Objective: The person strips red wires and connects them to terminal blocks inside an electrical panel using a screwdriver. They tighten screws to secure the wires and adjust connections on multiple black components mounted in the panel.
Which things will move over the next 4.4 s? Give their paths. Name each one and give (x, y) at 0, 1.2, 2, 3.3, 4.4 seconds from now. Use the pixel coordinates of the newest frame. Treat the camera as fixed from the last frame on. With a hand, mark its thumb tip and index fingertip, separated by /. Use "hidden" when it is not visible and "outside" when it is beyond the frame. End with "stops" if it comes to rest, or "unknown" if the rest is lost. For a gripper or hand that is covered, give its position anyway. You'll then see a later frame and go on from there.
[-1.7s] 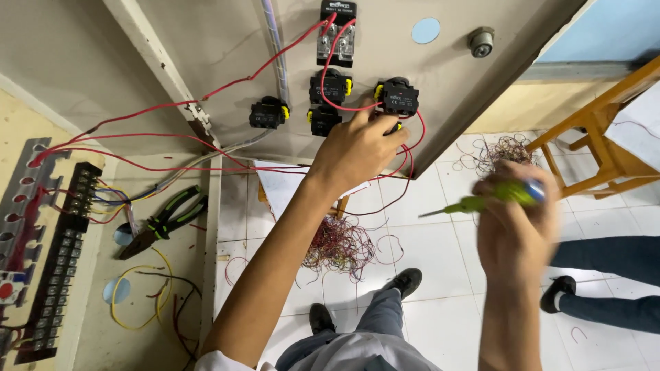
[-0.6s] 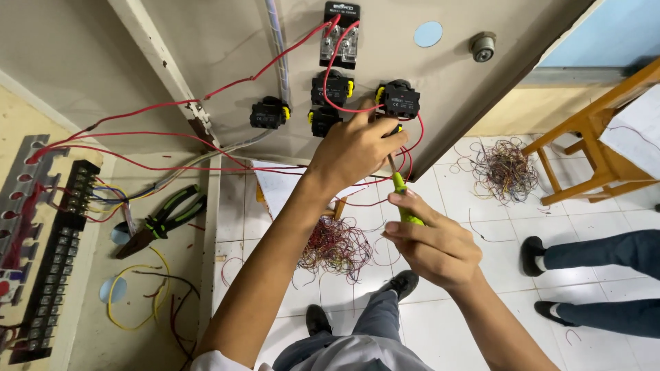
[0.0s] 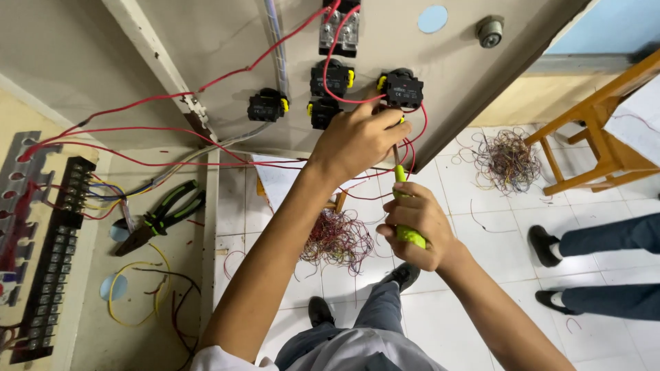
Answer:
green-handled screwdriver: (402, 191) (381, 191) (395, 189) (400, 189) (405, 198)
red jumper wire: (377, 197) (405, 184) (365, 203) (380, 204) (379, 204)
right hand: (378, 229)/(387, 239) (355, 240)/(350, 240) (383, 211)/(396, 182) (400, 198)/(407, 196) (404, 215)/(412, 197)

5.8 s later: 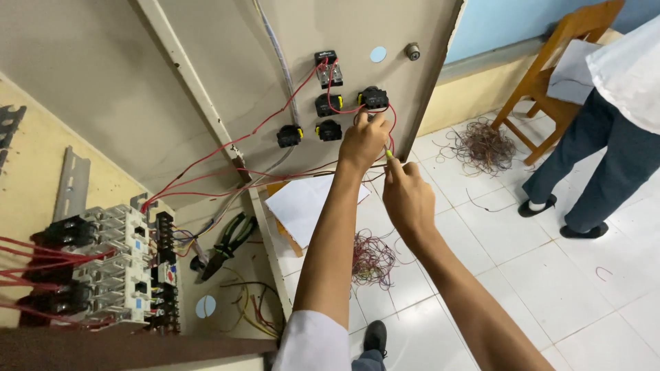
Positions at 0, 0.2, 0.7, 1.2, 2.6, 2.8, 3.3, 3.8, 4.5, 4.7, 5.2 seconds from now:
right hand: (389, 169)/(392, 162) (391, 143)/(398, 151) (390, 168)/(401, 166) (400, 173)/(408, 166) (386, 167)/(398, 166) (407, 153)/(400, 162) (390, 170)/(396, 168) (387, 167)/(399, 165) (391, 162)/(397, 158) (391, 152)/(396, 160) (388, 160)/(398, 163)

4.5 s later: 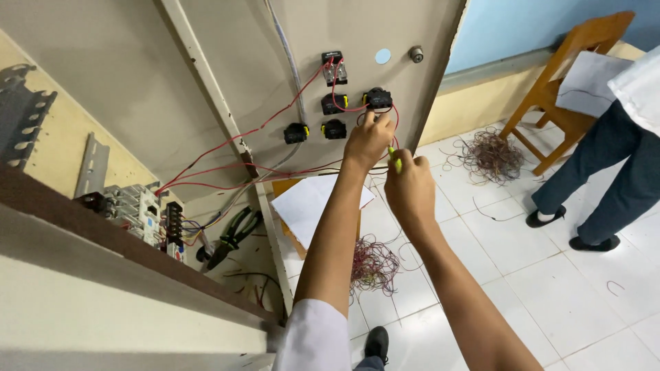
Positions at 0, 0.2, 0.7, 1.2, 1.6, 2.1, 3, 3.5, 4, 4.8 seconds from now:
green-handled screwdriver: (395, 159) (391, 153) (390, 154) (400, 159) (396, 157) (394, 153) (434, 185) (418, 142) (421, 132) (444, 156)
red jumper wire: (379, 173) (379, 177) (375, 175) (384, 173) (381, 173) (379, 174) (395, 149) (395, 149) (398, 189) (367, 143)
left hand: (379, 130)/(384, 133) (380, 128)/(385, 133) (378, 130)/(383, 134) (382, 128)/(385, 132) (382, 130)/(384, 131) (382, 132)/(381, 132) (376, 132)/(379, 123) (376, 127)/(382, 124) (363, 181)/(357, 182) (309, 145)/(299, 135)
right hand: (392, 162)/(398, 158) (392, 152)/(397, 161) (389, 160)/(399, 164) (397, 169)/(408, 168) (395, 152)/(395, 161) (396, 151)/(397, 159) (411, 181)/(420, 180) (393, 141)/(403, 134) (393, 134)/(407, 131) (438, 175)/(430, 144)

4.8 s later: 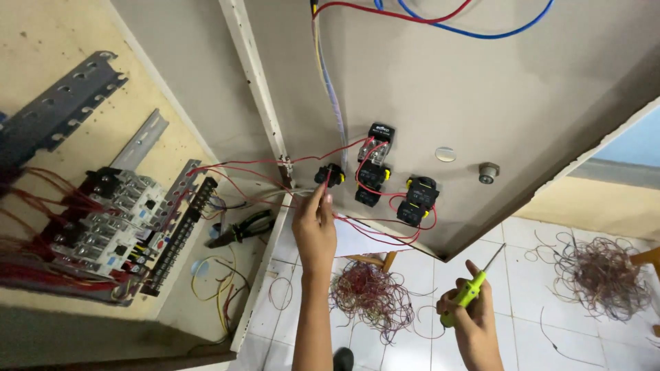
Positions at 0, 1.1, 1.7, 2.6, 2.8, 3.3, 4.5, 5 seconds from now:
green-handled screwdriver: (471, 288) (421, 265) (455, 295) (377, 248) (381, 242) (386, 239) (355, 221) (349, 224)
red jumper wire: (373, 237) (390, 245) (401, 272) (351, 227) (347, 228) (347, 227) (351, 228) (348, 220)
left hand: (327, 200)/(324, 186) (354, 243)/(370, 232) (342, 278)/(352, 278) (352, 232)/(354, 224) (350, 227)/(352, 223) (347, 230)/(352, 222) (350, 177)/(356, 164) (359, 179)/(357, 156)
right hand: (449, 305)/(467, 261) (400, 257)/(396, 259) (428, 281)/(435, 289) (368, 237)/(372, 228) (370, 240)/(368, 234) (364, 238)/(363, 239) (355, 252)/(354, 247) (348, 255)/(346, 253)

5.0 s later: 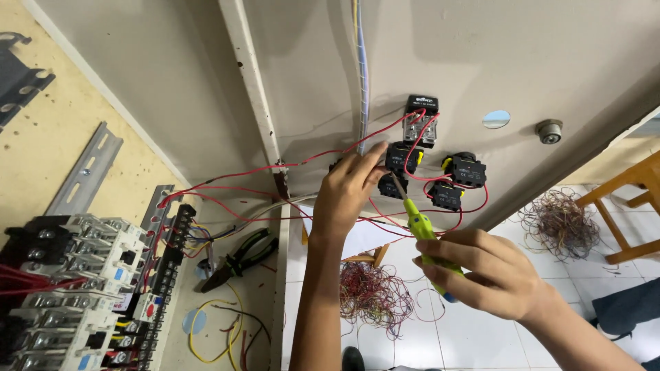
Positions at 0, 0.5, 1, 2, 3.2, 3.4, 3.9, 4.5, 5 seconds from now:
green-handled screwdriver: (420, 227) (399, 224) (379, 218) (385, 219) (389, 223) (390, 234) (406, 231) (414, 215) (423, 207)
red jumper wire: (397, 223) (381, 208) (407, 224) (410, 227) (418, 232) (380, 207) (388, 215) (383, 216) (387, 211)
left hand: (383, 172)/(383, 144) (386, 166)/(396, 149) (387, 168)/(397, 149) (387, 166)/(398, 154) (388, 167)/(398, 155) (388, 167)/(398, 153) (385, 167)/(394, 145) (389, 166)/(376, 160) (372, 159)/(380, 152)
right hand: (426, 267)/(432, 267) (399, 252)/(389, 276) (369, 282)/(350, 272) (361, 280)/(351, 280) (363, 284)/(354, 286) (368, 274)/(362, 281) (383, 300)/(381, 278) (402, 200)/(394, 170) (412, 197)/(400, 165)

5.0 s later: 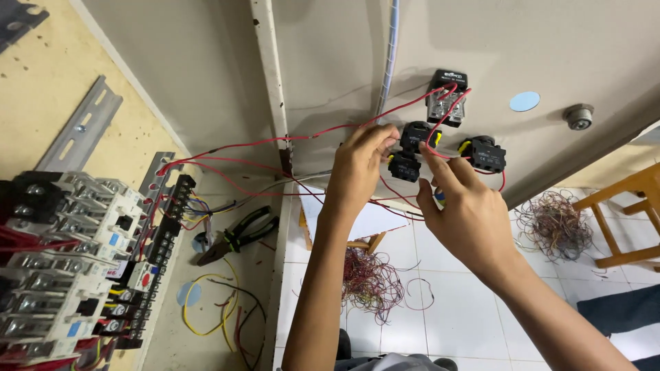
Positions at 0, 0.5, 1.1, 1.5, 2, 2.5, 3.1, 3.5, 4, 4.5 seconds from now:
green-handled screwdriver: (439, 195) (443, 194) (443, 192) (445, 190) (443, 181) (452, 184) (448, 186) stops
red jumper wire: (400, 197) (401, 193) (402, 191) (401, 188) (400, 181) (400, 181) (397, 175) (395, 175) (392, 176) (387, 167)
right hand: (428, 183)/(420, 148) (428, 181)/(420, 143) (427, 179)/(425, 140) (430, 176)/(427, 140) (423, 161)/(430, 135) (432, 163)/(440, 141) (426, 167)/(439, 145) (425, 170)/(442, 146) (423, 170)/(438, 146) (421, 172)/(436, 148)

